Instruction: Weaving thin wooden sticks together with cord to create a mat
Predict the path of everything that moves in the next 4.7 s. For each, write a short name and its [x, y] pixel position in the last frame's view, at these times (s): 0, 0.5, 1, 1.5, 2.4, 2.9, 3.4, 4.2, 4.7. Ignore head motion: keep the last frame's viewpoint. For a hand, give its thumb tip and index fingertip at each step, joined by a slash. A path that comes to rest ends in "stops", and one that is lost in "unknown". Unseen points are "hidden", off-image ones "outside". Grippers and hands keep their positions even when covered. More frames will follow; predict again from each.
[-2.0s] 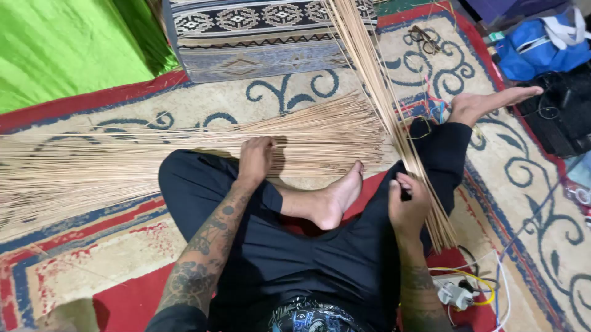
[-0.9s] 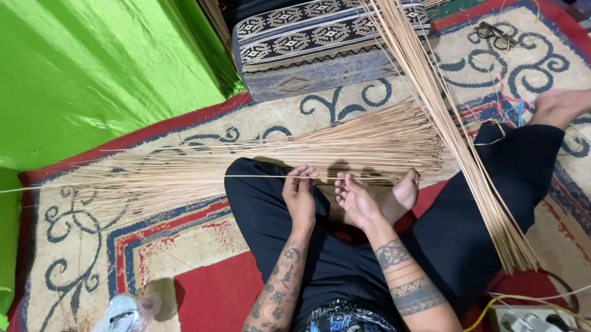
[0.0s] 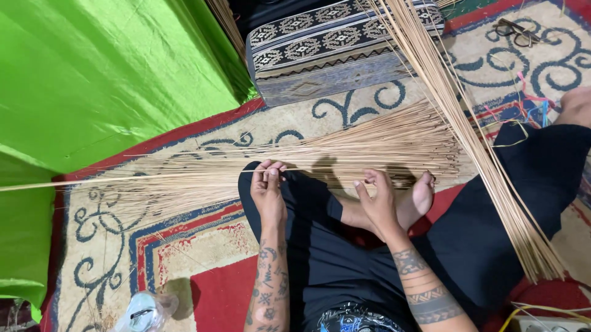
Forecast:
thin wooden stick: [162, 176] [295, 184] [391, 205] [394, 203] [382, 164] [385, 172] [354, 223] [373, 183] [373, 188]
left hand: [275, 169]/[270, 161] [251, 182]/[255, 175] [262, 168]/[271, 170] [235, 180]/[246, 173] [295, 158]/[304, 156] [221, 171]/[224, 165] [266, 166]/[274, 158] [273, 167]/[272, 159] [279, 167]/[279, 155]
right hand: [356, 184]/[365, 171] [464, 168]/[453, 166] [410, 206]/[391, 210] [435, 207]/[413, 211] [333, 146]/[324, 153] [347, 160]/[344, 168] [289, 190]/[284, 191] [328, 160]/[318, 160] [311, 169]/[305, 164]

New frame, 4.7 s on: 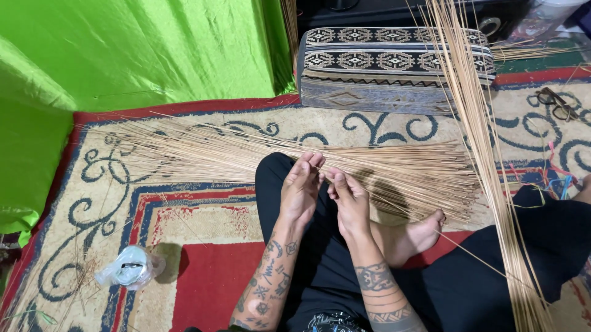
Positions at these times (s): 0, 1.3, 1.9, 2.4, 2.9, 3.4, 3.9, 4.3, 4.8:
thin wooden stick: [392, 208] [424, 210] [429, 190] [394, 180] [400, 173] [434, 184] [424, 203] [424, 195] [434, 173]
left hand: [308, 163]/[311, 152] [333, 174]/[334, 161] [318, 170]/[321, 160] [333, 178]/[336, 166] [336, 177]/[333, 161] [322, 173]/[320, 160] [320, 172]/[320, 166] [324, 175]/[323, 173] [300, 166]/[299, 166]
right hand: [338, 174]/[332, 168] [359, 175]/[355, 169] [361, 175]/[359, 169] [364, 174]/[360, 170] [361, 173]/[361, 172] [366, 174]/[364, 167] [350, 178]/[348, 167] [353, 179]/[349, 175] [370, 176]/[367, 164]

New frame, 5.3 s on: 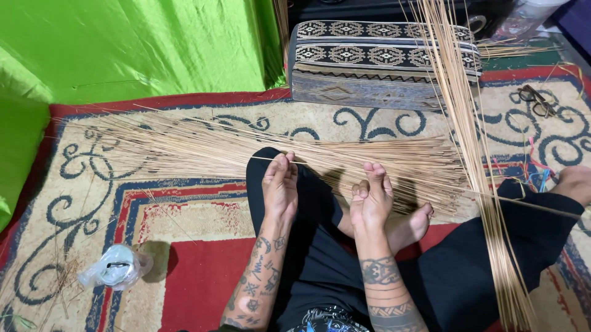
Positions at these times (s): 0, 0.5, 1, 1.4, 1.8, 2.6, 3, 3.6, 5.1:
thin wooden stick: [425, 184] [427, 178] [426, 171] [419, 177] [421, 172] [395, 178] [377, 176] [349, 177] [294, 170]
left hand: [285, 159]/[283, 155] [288, 157]/[286, 148] [282, 156]/[281, 150] [274, 156]/[273, 149] [266, 155]/[266, 150] [285, 159]/[287, 148] [310, 164]/[311, 166] [316, 166]/[317, 154] [327, 167]/[326, 162]
right hand: [380, 170]/[376, 162] [384, 168]/[382, 158] [387, 167]/[384, 158] [394, 166]/[391, 158] [404, 167]/[400, 164] [382, 167]/[378, 165] [367, 168]/[364, 162] [386, 169]/[382, 171] [372, 168]/[363, 159]

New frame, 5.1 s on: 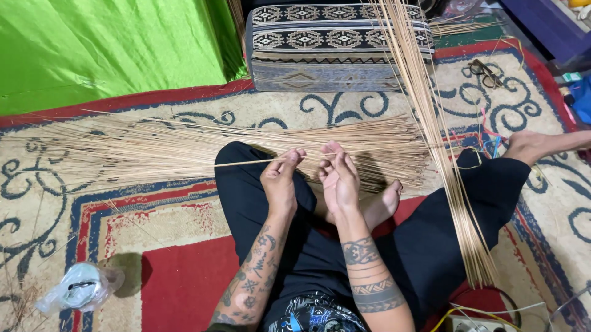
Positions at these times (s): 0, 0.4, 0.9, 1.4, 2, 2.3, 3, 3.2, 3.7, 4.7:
thin wooden stick: [263, 160] [253, 155] [238, 148] [215, 153] [181, 160] [173, 166] [368, 75] [367, 76] [527, 91] hidden
left hand: [296, 154]/[295, 149] [299, 152]/[303, 147] [295, 150]/[297, 144] [299, 151]/[301, 147] [295, 151]/[295, 145] [280, 152]/[284, 145] [340, 187]/[347, 183] [340, 197]/[341, 193] [343, 208]/[346, 194] [273, 132]/[275, 131]
right hand: [341, 150]/[331, 142] [348, 149]/[342, 148] [351, 149]/[345, 149] [347, 152]/[338, 152] [335, 155]/[334, 158] [344, 158]/[361, 160] [354, 155]/[346, 147] [346, 157]/[340, 148] [471, 170]/[490, 155] [397, 210]/[400, 202]

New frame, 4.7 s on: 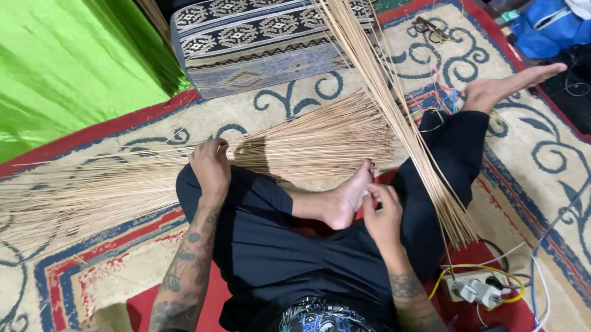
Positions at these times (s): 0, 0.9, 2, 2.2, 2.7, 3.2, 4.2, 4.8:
thin wooden stick: hidden [322, 224] [289, 245] [284, 250] [287, 240] [290, 235] [316, 226] [285, 209]
left hand: [224, 144]/[225, 143] [301, 210]/[309, 203] [192, 166]/[194, 165] [201, 170]/[203, 161] [197, 170]/[199, 165] [194, 171]/[201, 169] [257, 169]/[266, 165] [244, 182]/[255, 176]
right hand: [367, 194]/[368, 185] [313, 223]/[305, 218] [291, 269]/[277, 254] [260, 253]/[247, 247] [260, 238]/[246, 241] [255, 225]/[244, 233] [262, 204]/[256, 206] [284, 216]/[276, 220]

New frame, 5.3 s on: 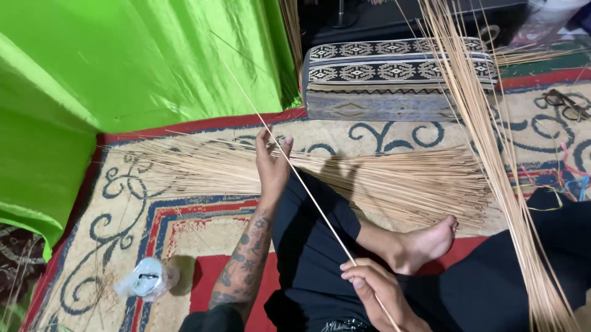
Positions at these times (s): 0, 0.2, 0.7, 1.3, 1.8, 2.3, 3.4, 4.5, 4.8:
thin wooden stick: [319, 208] [315, 194] [302, 167] [269, 159] [334, 168] hidden hidden hidden hidden
narrow bundle of wooden sticks: [491, 152] [491, 152] [491, 152] [491, 152] [491, 152] [491, 152] [500, 119] [407, 92] [402, 93]
left hand: [289, 139]/[269, 127] [275, 120]/[279, 132] [295, 137]/[295, 139] [259, 147]/[265, 141] [325, 151]/[318, 158] [354, 194]/[351, 180] [376, 195]/[371, 184] [351, 192]/[358, 163] [345, 202]/[341, 164]
right hand: [359, 280]/[344, 279] [377, 290]/[358, 289] [337, 222]/[325, 231] [400, 228]/[393, 231] [419, 243]/[419, 230] [521, 254]/[523, 249] [485, 176]/[481, 187] [367, 154]/[365, 161] [361, 158]/[362, 161]

